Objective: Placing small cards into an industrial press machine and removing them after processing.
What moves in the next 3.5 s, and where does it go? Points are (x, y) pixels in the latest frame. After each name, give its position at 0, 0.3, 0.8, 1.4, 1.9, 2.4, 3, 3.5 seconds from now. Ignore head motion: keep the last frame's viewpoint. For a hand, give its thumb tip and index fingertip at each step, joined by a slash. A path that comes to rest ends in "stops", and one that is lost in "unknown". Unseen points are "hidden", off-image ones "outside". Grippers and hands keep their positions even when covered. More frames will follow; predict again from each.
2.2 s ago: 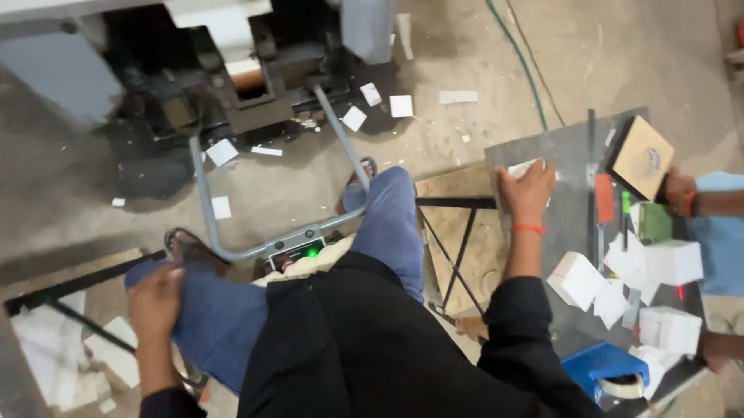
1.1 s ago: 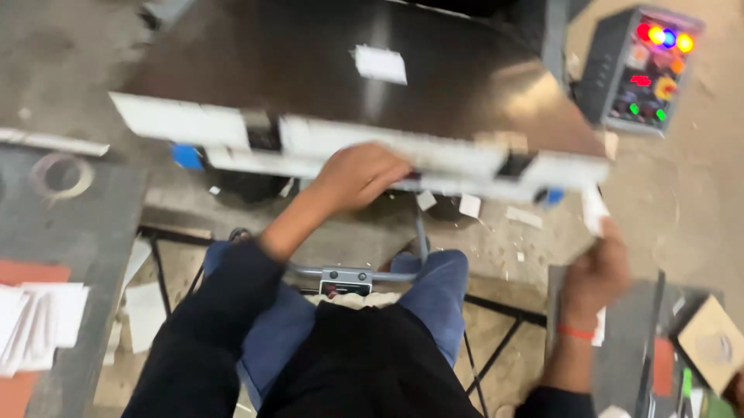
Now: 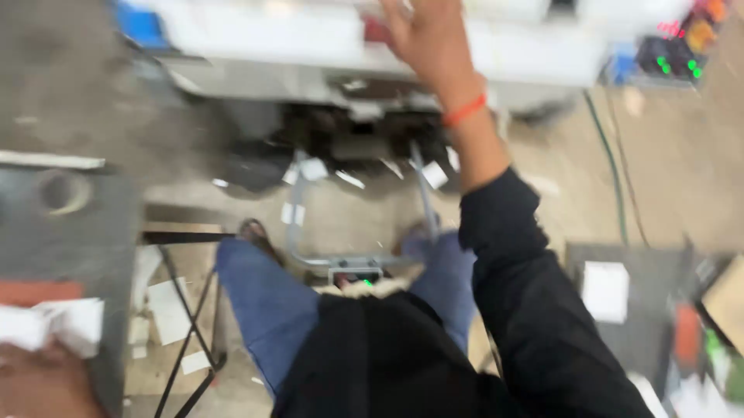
small white card: hidden hidden hidden (380, 7) (364, 235) (17, 342) hidden hidden
small white card: (606, 291) (606, 291) (603, 272) (666, 205) (370, 144) (382, 23) hidden hidden
small white card: hidden hidden hidden (616, 312) (616, 312) (616, 312) (607, 263) (603, 267)
left hand: (67, 343)/(52, 330) (182, 254)/(177, 243) (334, 262)/(332, 253) (389, 195)/(397, 190) (362, 257)/(351, 216) (51, 365)/(23, 354) (292, 233)/(289, 225) (311, 238)/(309, 231)
right hand: (386, 31)/(393, 17) (563, 219)/(572, 216) (600, 280)/(606, 285) (655, 252)/(656, 230) (383, 165)/(372, 147) (373, 38)/(388, 28) (580, 262)/(622, 258) (587, 278)/(603, 276)

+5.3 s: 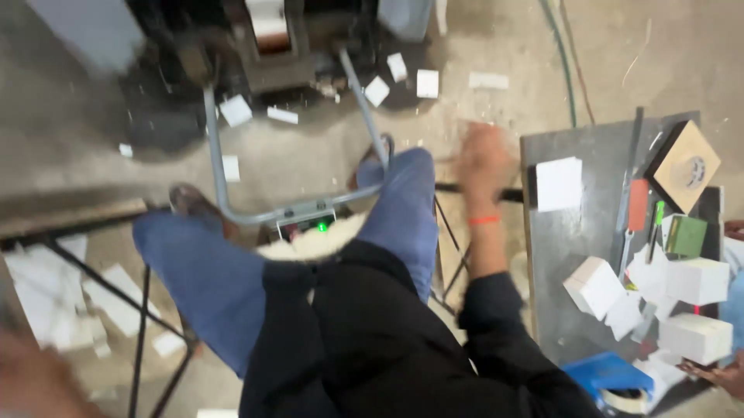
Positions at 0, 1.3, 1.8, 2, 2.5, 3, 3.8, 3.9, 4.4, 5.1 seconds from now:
small white card: hidden outside (275, 203) (26, 302) hidden hidden hidden hidden hidden hidden
small white card: (559, 183) (540, 73) (280, 63) (283, 17) hidden hidden (246, 36) (246, 36) (242, 222) hidden
small white card: hidden (566, 240) (566, 240) (566, 240) (566, 240) (583, 175) (578, 101) (497, 90) (287, 52) hidden
left hand: (18, 326)/(13, 320) (318, 104)/(321, 90) (281, 229)/(271, 198) (84, 309)/(60, 295) (11, 392)/(4, 395) (253, 201)/(248, 193) (340, 108)/(344, 95) (342, 89)/(328, 64) (237, 236)/(234, 215) (105, 311)/(102, 308)
right hand: (470, 143)/(466, 138) (546, 122)/(544, 98) (315, 90)/(292, 67) (293, 30)/(292, 14) (564, 70)/(570, 49) (548, 188)/(584, 182) (578, 124)/(575, 100) (508, 108)/(506, 79) (328, 70)/(302, 50) (464, 90)/(461, 74)

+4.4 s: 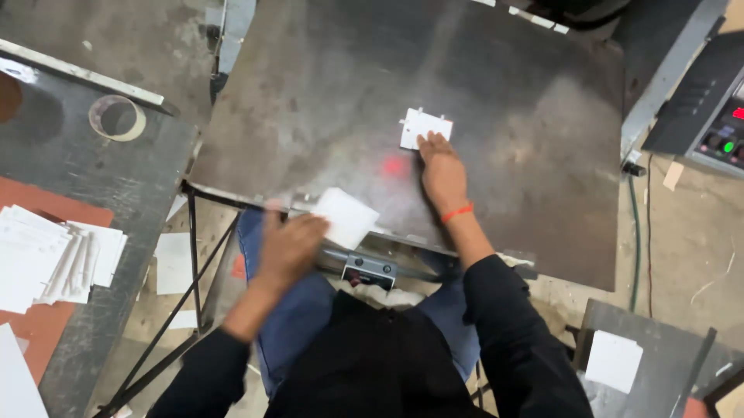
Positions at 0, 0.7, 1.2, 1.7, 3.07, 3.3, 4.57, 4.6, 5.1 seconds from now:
small white card: (425, 131) hidden hidden hidden (78, 271) hidden hidden hidden hidden
small white card: (613, 361) (613, 361) (609, 341) (639, 374) hidden hidden (448, 118) (444, 129) (340, 247)
small white card: hidden hidden hidden (611, 357) (611, 357) (611, 357) (586, 223) (558, 207) (427, 143)
left hand: (305, 240)/(313, 223) (185, 245)/(184, 242) (339, 246)/(341, 233) (356, 246)/(363, 240) (81, 284)/(71, 264) (198, 249)/(196, 235) (461, 182)/(462, 154) (460, 181)/(457, 149) (306, 261)/(318, 243)
right hand: (433, 157)/(422, 137) (535, 212)/(537, 200) (592, 347)/(608, 356) (633, 384)/(634, 378) unknown

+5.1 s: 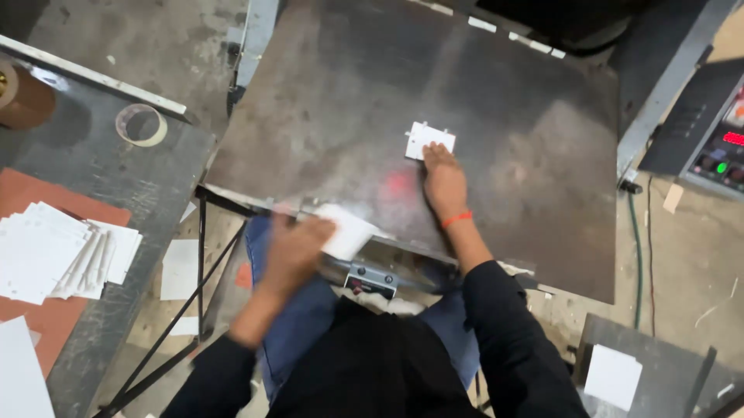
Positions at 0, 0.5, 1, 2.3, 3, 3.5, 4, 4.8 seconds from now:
small white card: (343, 231) (115, 239) hidden hidden hidden hidden hidden hidden
small white card: (430, 142) hidden hidden (411, 240) (54, 250) hidden hidden hidden
small white card: (613, 376) (613, 376) (620, 357) (437, 173) hidden hidden hidden (427, 171)
small white card: hidden hidden hidden (631, 387) (631, 387) (634, 346) (623, 357) (492, 211)
left hand: (309, 244)/(322, 226) (116, 253)/(98, 244) (345, 244)/(348, 236) (414, 270)/(415, 223) (90, 279)/(64, 267) outside unknown
right hand: (435, 165)/(428, 147) (499, 78)/(510, 67) (596, 362)/(622, 374) (441, 196)/(436, 174) (459, 62)/(471, 50) (593, 331)/(606, 331) (598, 363)/(612, 363) (506, 249)/(511, 223)

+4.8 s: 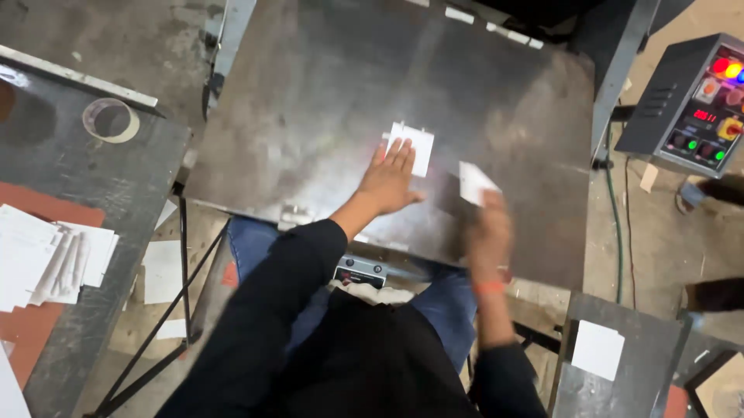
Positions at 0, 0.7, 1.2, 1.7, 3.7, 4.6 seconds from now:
small white card: (410, 149) (408, 64) hidden hidden hidden hidden
small white card: (477, 183) (440, 38) hidden hidden hidden hidden
small white card: (598, 349) (598, 349) (598, 349) (598, 326) hidden hidden
small white card: hidden hidden hidden hidden (627, 337) (680, 348)
left hand: (430, 204)/(424, 160) (397, 85)/(391, 36) unknown
right hand: (489, 222)/(493, 196) (456, 34)/(466, 12) (630, 283)/(626, 277) (577, 328)/(593, 331) (563, 265)/(565, 247) (654, 373)/(659, 347)

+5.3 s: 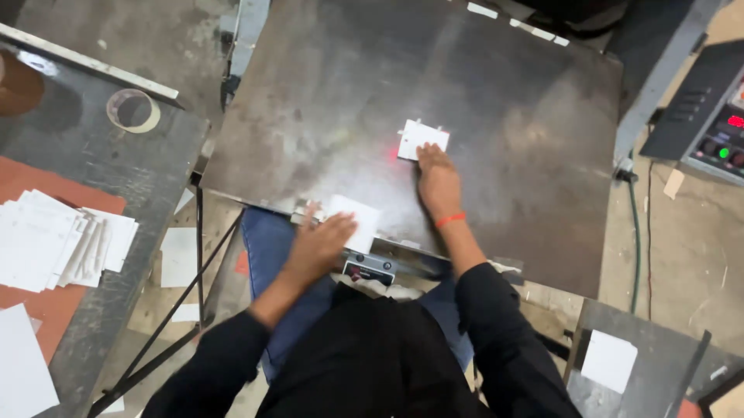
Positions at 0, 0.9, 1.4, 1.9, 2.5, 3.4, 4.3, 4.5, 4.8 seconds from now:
small white card: (423, 142) hidden hidden (496, 48) (384, 253) hidden hidden hidden hidden
small white card: (609, 361) (624, 340) (617, 348) (681, 366) (423, 168) hidden hidden (480, 61) (430, 164)
small white card: hidden hidden hidden (615, 378) (615, 378) (615, 378) (610, 372) (685, 324) (465, 184)
left hand: (339, 244)/(349, 219) (314, 236)/(313, 223) (342, 246)/(342, 241) (415, 250)/(411, 246) (368, 273)/(377, 239) (253, 217)/(250, 210) (359, 253)/(364, 248) (432, 231)/(439, 223) (442, 212)/(432, 175)
right hand: (429, 167)/(421, 150) (584, 326)/(602, 326) (596, 353)/(600, 360) (658, 368)/(649, 360) (426, 191)/(420, 173) (574, 290)/(582, 280) (619, 387)/(621, 384) (665, 362)/(662, 349) (480, 221)/(478, 197)

